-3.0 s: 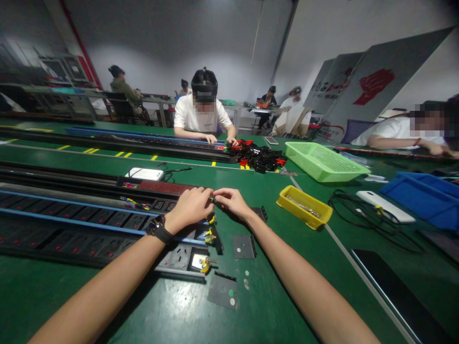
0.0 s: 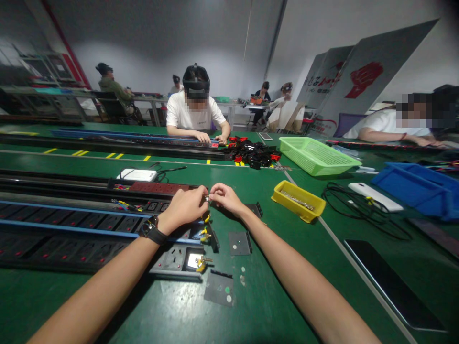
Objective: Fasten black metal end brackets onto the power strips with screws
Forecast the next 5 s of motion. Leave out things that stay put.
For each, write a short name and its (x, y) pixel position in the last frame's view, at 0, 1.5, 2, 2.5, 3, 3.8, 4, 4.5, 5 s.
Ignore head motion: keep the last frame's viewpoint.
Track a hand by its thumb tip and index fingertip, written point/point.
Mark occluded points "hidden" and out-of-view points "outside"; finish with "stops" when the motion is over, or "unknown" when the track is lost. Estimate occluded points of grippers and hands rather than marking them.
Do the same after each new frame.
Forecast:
small silver washer: (208, 198) (208, 196) (209, 197) hidden hidden hidden hidden (207, 197) (231, 193)
left hand: (206, 201)/(206, 195) (205, 196)/(205, 196) (206, 199)/(206, 197) (207, 198)/(206, 196) (205, 193)/(204, 194) stops
right hand: (209, 197)/(212, 195) (208, 196)/(209, 202) (208, 196)/(210, 201) (207, 196)/(208, 201) (207, 195)/(207, 200) (207, 195)/(207, 199) (207, 194)/(207, 199) (206, 194)/(207, 199) (228, 167)/(227, 179)

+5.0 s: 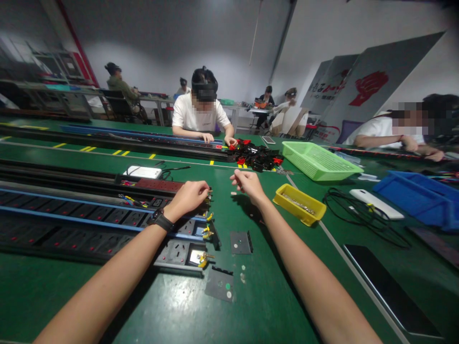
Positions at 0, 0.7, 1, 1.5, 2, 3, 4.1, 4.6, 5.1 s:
black metal end bracket: (256, 211) (255, 211) (256, 210) (242, 203) (247, 201) (228, 197) (222, 194) stops
right hand: (232, 168)/(230, 180) (254, 208)/(262, 209) (257, 214)/(259, 208) (249, 201)/(241, 196) (250, 205)/(247, 198) (230, 197)/(231, 198) (224, 196)/(225, 195) stops

